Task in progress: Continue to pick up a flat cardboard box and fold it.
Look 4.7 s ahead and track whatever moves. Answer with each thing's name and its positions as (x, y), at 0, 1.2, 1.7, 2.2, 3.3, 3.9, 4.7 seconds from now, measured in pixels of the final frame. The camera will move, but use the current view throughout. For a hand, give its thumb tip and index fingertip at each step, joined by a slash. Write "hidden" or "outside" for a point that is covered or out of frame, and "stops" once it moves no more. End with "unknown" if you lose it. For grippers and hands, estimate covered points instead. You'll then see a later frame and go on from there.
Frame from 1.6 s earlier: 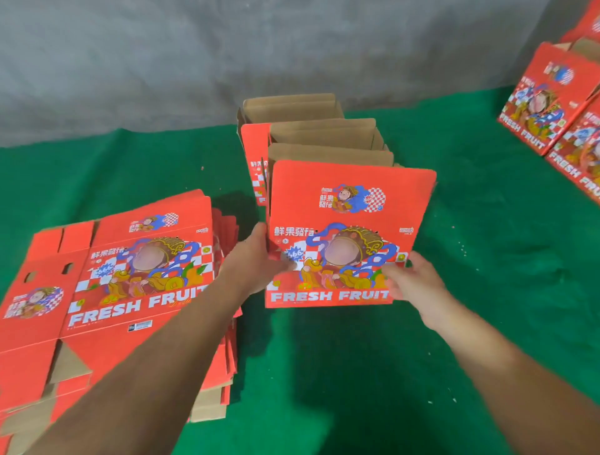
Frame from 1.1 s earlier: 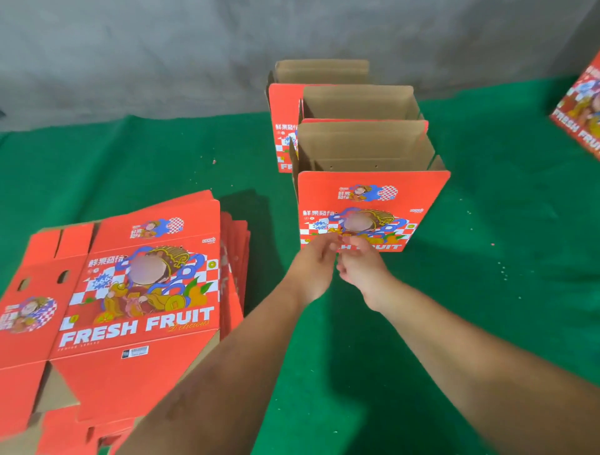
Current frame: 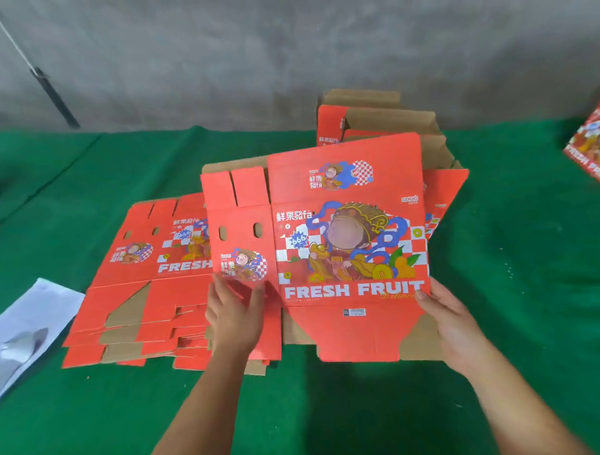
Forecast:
red fruit cardboard box: (323, 249) (392, 325) (380, 316) (366, 315) (378, 318) (369, 305) (366, 301)
left hand: (261, 283)/(215, 272) (292, 241)/(298, 289) (298, 238)/(317, 237) (259, 239)/(272, 237) (313, 261)/(292, 241) (277, 277)/(279, 243) (306, 260)/(316, 254)
right hand: (413, 295)/(405, 276) (479, 264)/(475, 248) (441, 278)/(454, 235) (412, 287)/(412, 273) (401, 284)/(390, 269) (391, 263)/(420, 217) (385, 276)/(404, 219)

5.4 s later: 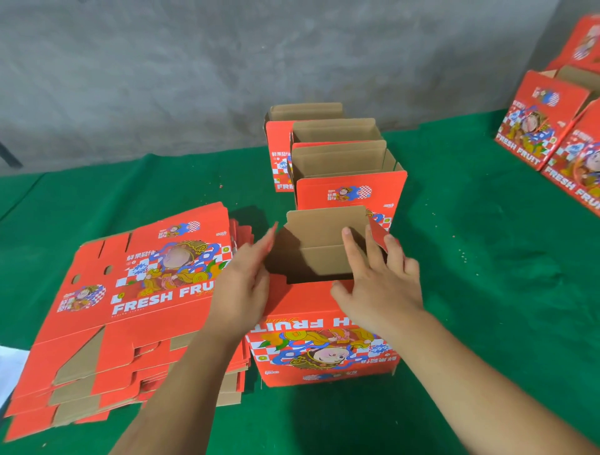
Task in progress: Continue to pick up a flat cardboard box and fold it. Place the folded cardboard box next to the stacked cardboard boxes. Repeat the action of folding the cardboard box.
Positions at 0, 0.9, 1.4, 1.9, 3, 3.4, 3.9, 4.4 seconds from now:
red fruit cardboard box: (323, 310) (329, 315) (335, 317) (351, 283) (350, 113) stops
red fruit cardboard box: (145, 286) (145, 286) (145, 286) (145, 286) (145, 286) (145, 286) (162, 291) (214, 282)
left hand: (259, 268)/(269, 229) (277, 266)/(264, 231) (298, 288)/(261, 256) (242, 246)/(249, 243) (315, 190)/(313, 182) (242, 272)/(233, 261) (264, 355)/(266, 327) (288, 327)/(283, 291)
right hand: (336, 276)/(352, 224) (373, 274)/(363, 262) (352, 284)/(380, 245) (421, 228)/(405, 241) (344, 180)/(357, 139) (259, 284)/(261, 268) (242, 295)/(240, 298) (303, 281)/(292, 272)

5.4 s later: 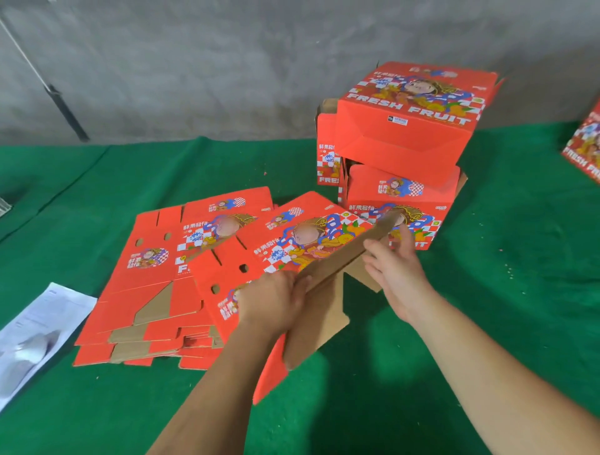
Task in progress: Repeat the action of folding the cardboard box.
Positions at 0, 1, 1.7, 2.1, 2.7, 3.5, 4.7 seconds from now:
red fruit cardboard box: (291, 267) (364, 224) (396, 269) (366, 278) (378, 289) (380, 286) (370, 290)
left hand: (306, 275)/(287, 292) (289, 191)/(279, 191) (351, 262)/(332, 224) (306, 281)/(276, 246) (317, 275)/(333, 267) (303, 261)/(309, 254) (308, 296)/(318, 272)
right hand: (363, 244)/(387, 221) (411, 266)/(404, 255) (468, 258)/(481, 225) (420, 275)/(420, 239) (457, 271)/(446, 279) (471, 269)/(451, 279) (377, 262)/(405, 214)

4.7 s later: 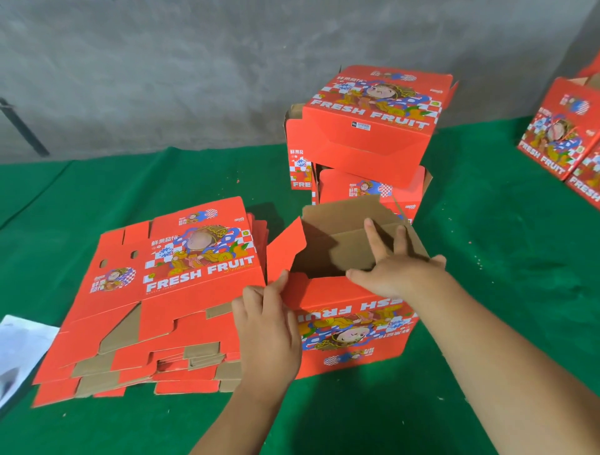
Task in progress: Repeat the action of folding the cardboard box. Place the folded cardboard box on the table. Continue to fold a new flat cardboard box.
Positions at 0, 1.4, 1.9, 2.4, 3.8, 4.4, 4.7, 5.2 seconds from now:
red fruit cardboard box: (345, 296) (346, 300) (342, 298) (364, 291) (253, 145) stops
red fruit cardboard box: (171, 270) (171, 270) (171, 270) (171, 270) (171, 270) (198, 278) (235, 271) (271, 259)
left hand: (281, 309)/(290, 283) (287, 259)/(284, 269) (286, 263)/(277, 273) (262, 253)/(278, 261) (263, 279)/(246, 257) (268, 322)/(269, 306) (285, 307)/(273, 280) (278, 293)/(284, 282)
right hand: (349, 267)/(374, 217) (356, 220)/(368, 219) (350, 256)/(379, 220) (455, 210)/(430, 243) (271, 289)/(280, 272) (274, 278)/(268, 287) (328, 272)/(321, 265) (338, 243)/(340, 236)

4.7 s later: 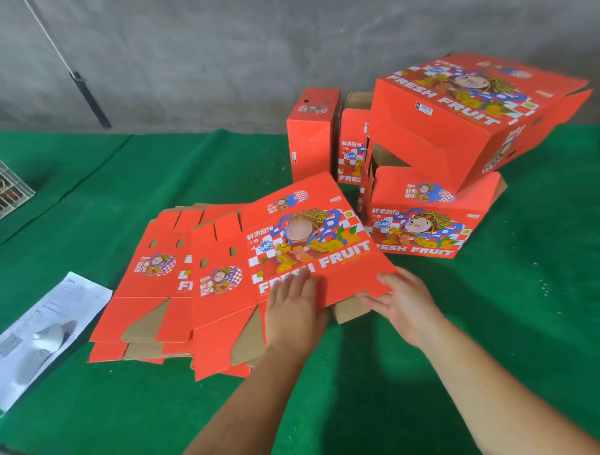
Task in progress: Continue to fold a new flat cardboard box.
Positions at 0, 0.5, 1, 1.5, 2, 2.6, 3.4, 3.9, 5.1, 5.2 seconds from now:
red fruit cardboard box: (279, 263) (320, 257) (378, 227) (458, 244) (485, 303) (482, 307) (447, 280) (407, 281) (391, 290) (388, 289)
left hand: (327, 307)/(316, 277) (324, 293)/(330, 282) (411, 259)/(432, 269) (444, 244)/(457, 230) (331, 240)/(332, 234) (349, 267)/(349, 256) (378, 311)/(383, 312) (311, 218)/(344, 246) (316, 290)/(339, 278) (325, 284)/(338, 272)
right hand: (377, 278)/(370, 269) (401, 252)/(402, 243) (410, 242)/(421, 195) (423, 212)/(398, 198) (420, 291)/(445, 252) (405, 301)/(433, 246) (440, 308)/(403, 296) (458, 319)/(416, 305) (417, 286)/(431, 240) (416, 286)/(429, 246)

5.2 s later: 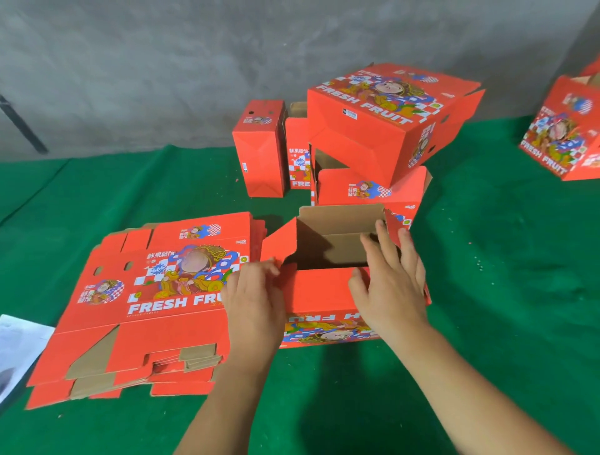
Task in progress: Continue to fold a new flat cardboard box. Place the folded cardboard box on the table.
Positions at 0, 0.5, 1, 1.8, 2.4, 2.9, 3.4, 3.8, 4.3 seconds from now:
red fruit cardboard box: (333, 281) (334, 273) (340, 263) (331, 289) (330, 318) (336, 317) (337, 270) (264, 196) (251, 195)
left hand: (272, 285)/(281, 272) (303, 257)/(297, 224) (314, 241)/(301, 237) (325, 267)/(307, 245) (302, 283)/(273, 264) (255, 269)/(292, 289) (272, 282)/(269, 254) (257, 234)/(232, 202) (263, 339)/(232, 291)
right hand: (357, 276)/(365, 238) (354, 283)/(363, 238) (357, 288)/(353, 269) (350, 274)/(376, 246) (368, 289)/(404, 242) (395, 238)/(371, 266) (387, 266)/(369, 270) (294, 266)/(341, 224) (268, 308)/(269, 295)

